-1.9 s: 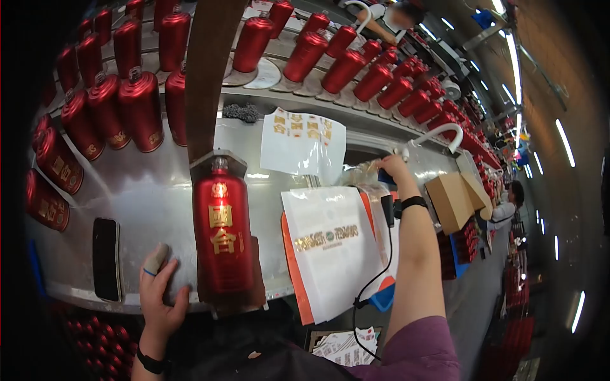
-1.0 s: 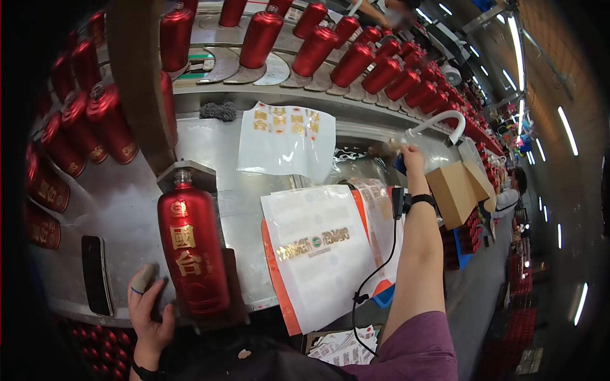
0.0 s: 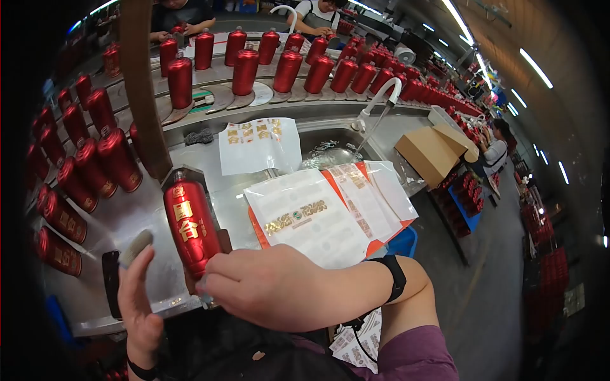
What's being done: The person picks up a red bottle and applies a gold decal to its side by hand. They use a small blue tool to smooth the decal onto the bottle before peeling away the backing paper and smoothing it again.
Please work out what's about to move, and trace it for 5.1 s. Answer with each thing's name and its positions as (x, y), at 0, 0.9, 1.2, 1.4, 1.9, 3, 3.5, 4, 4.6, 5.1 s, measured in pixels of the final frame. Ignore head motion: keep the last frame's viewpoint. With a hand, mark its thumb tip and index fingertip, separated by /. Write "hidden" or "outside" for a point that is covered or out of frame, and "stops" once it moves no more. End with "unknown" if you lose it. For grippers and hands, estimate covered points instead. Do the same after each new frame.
gold decal strip with green emblem: (206, 297) (203, 271) (202, 256) stops
small blue squeegee: hidden (266, 291) (262, 277) (260, 273) (259, 272) (270, 262) (242, 270) (235, 269) (236, 270) (245, 270)
left hand: (158, 315)/(146, 249) (177, 278)/(177, 276) (175, 260)/(174, 261) (175, 257)/(176, 259) (176, 254)/(176, 256) (160, 246)/(155, 232) (187, 249)/(172, 226) (186, 249)/(177, 224) (194, 248)/(184, 223) (195, 261)/(179, 229)
right hand: (228, 298)/(224, 287) (241, 258)/(238, 262) (239, 244)/(236, 244) (237, 239)/(234, 242) (236, 237)/(233, 240) (250, 224)/(245, 220) (212, 241)/(213, 218) (204, 241)/(207, 218) (203, 243)/(208, 219) (210, 248)/(210, 219)

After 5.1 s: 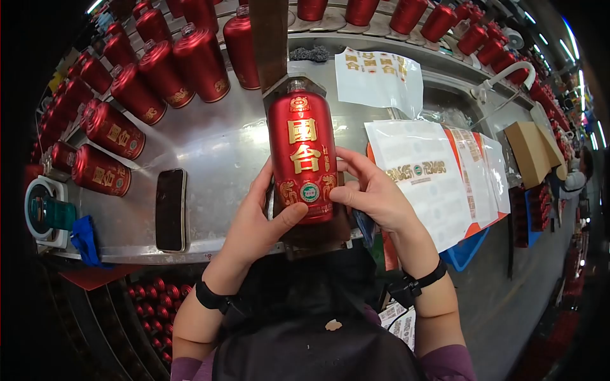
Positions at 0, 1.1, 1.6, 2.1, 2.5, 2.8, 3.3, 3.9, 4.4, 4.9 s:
left hand: (303, 205)/(281, 156) (299, 210)/(279, 158) (290, 192)/(279, 160) (326, 227)/(261, 143) (310, 230)/(270, 148) (307, 186)/(284, 148) (304, 184)/(286, 149) (306, 185)/(288, 149) stops
right hand: (329, 191)/(329, 151) (326, 206)/(331, 152) (325, 202)/(331, 152) (323, 200)/(332, 153) (335, 185)/(341, 151) (327, 185)/(329, 152) (325, 186)/(328, 151) (333, 175)/(328, 152) (335, 177)/(330, 149) (358, 166)/(339, 152)

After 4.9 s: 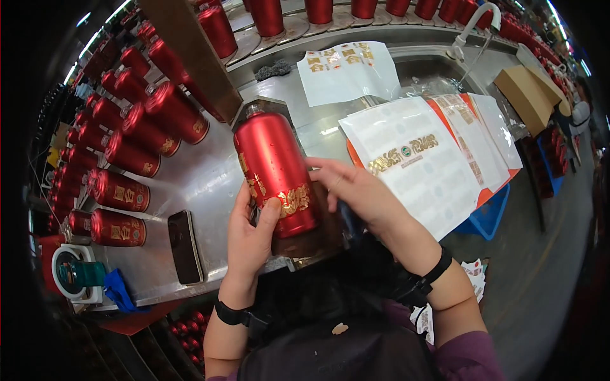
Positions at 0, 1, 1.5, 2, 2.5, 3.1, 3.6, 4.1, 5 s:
red bottle with gold lettering: (274, 171) (276, 172) (275, 172) (271, 173) (271, 174) (268, 177) (260, 179) (253, 180) (253, 174)
gold decal strip with green emblem: (289, 202) (285, 204) (278, 210) (291, 206) (289, 207) (280, 208) (276, 208) (269, 212) (269, 216)
small blue squeegee: (351, 224) (319, 189) (314, 182) (337, 142) (360, 181) (354, 192) (285, 184) (277, 192) (273, 195)
left hand: (278, 200)/(266, 171) (278, 199)/(265, 170) (296, 230)/(237, 171) (293, 230)/(240, 174) (269, 211)/(253, 178) (291, 232)/(250, 183) (284, 235)/(238, 188) (282, 242)/(246, 205) (289, 233)/(251, 218)
right hand: (324, 168)/(310, 159) (324, 182)/(326, 170) (324, 166)/(319, 148) (334, 159)/(329, 141) (358, 185)/(359, 167) (351, 191)/(351, 159) (282, 179)/(270, 150) (277, 191)/(260, 164) (267, 193)/(257, 171)

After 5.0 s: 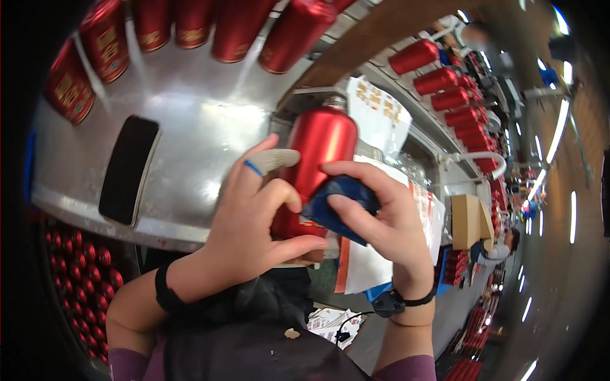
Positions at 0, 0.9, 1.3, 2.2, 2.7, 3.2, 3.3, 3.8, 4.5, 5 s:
small blue squeegee: (338, 207) (374, 219) (368, 226) (356, 233) (361, 236) (359, 239) stops
left hand: (313, 243)/(290, 211) (292, 212)/(285, 206) (289, 205)/(279, 198) (331, 215)/(288, 136) (335, 209)/(292, 131) (341, 212)/(298, 130) (341, 211)/(298, 131) (326, 205)/(293, 137) (301, 213)/(280, 156) (299, 200)/(286, 155)
right hand: (335, 203)/(331, 171) (374, 210)/(376, 182) (374, 215)/(373, 191) (362, 222)/(360, 201) (366, 226)/(365, 206) (363, 230)/(362, 210) stops

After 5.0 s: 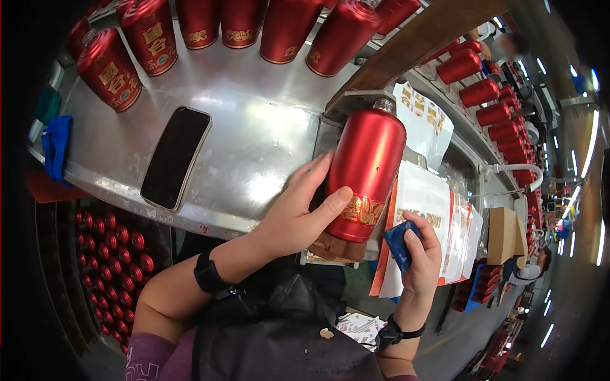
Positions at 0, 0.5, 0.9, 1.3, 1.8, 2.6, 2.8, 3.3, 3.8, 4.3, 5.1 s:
small blue squeegee: (401, 244) (401, 243) (401, 240) (406, 236) (385, 227) (339, 216) (350, 232) (349, 224) (367, 218) (398, 272) (399, 231)
left hand: (347, 195)/(337, 153) (342, 197)/(331, 154) (354, 202)/(334, 151) (350, 204)/(334, 151) (351, 241)/(329, 145) (328, 227)/(340, 148) (331, 231)/(341, 146) (335, 233)/(341, 144) (336, 235)/(335, 146) (342, 230)/(350, 140) (350, 216)/(336, 140)
right hand: (405, 233)/(404, 215) (406, 230)/(405, 212) (408, 228)/(406, 210) (409, 227)/(412, 205) (386, 243)/(392, 221) (354, 259)/(340, 224) (359, 263)/(345, 225) (372, 252)/(360, 220) (384, 241)/(377, 214) (402, 283)/(404, 268) (409, 227)/(406, 209)

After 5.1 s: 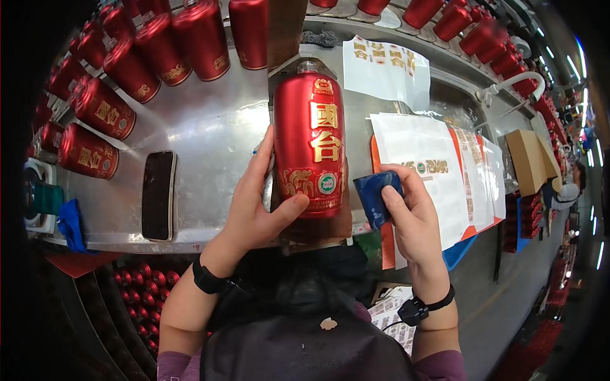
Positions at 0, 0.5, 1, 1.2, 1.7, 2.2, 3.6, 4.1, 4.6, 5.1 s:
red bottle with gold lettering: (309, 143) (313, 142) (311, 143) (313, 144) (312, 144) (303, 142) (311, 144) (310, 141) (324, 150) (322, 159)
gold decal strip with green emblem: (322, 183) (325, 183) (314, 184) (315, 185) (320, 186) (312, 184) (322, 186) (320, 186) (328, 193) (330, 198)
small blue squeegee: (376, 195) (370, 234) (364, 236) (363, 236) (380, 181) (330, 211) (377, 192) (320, 215) (362, 197) (362, 207)
left hand: (306, 198)/(270, 128) (319, 200)/(268, 122) (297, 188)/(270, 128) (304, 190)/(274, 129) (328, 230)/(273, 127) (322, 214)/(271, 123) (312, 220)/(273, 131) (313, 220)/(272, 131) (331, 228)/(292, 143) (336, 229)/(290, 142)
right hand: (386, 188)/(379, 168) (353, 183)/(341, 174) (340, 194)/(336, 163) (337, 198)/(334, 167) (380, 181)/(384, 150) (340, 234)/(324, 210) (369, 191)/(376, 178) (350, 226)/(334, 202) (368, 215)/(360, 202) (374, 208)/(364, 203)

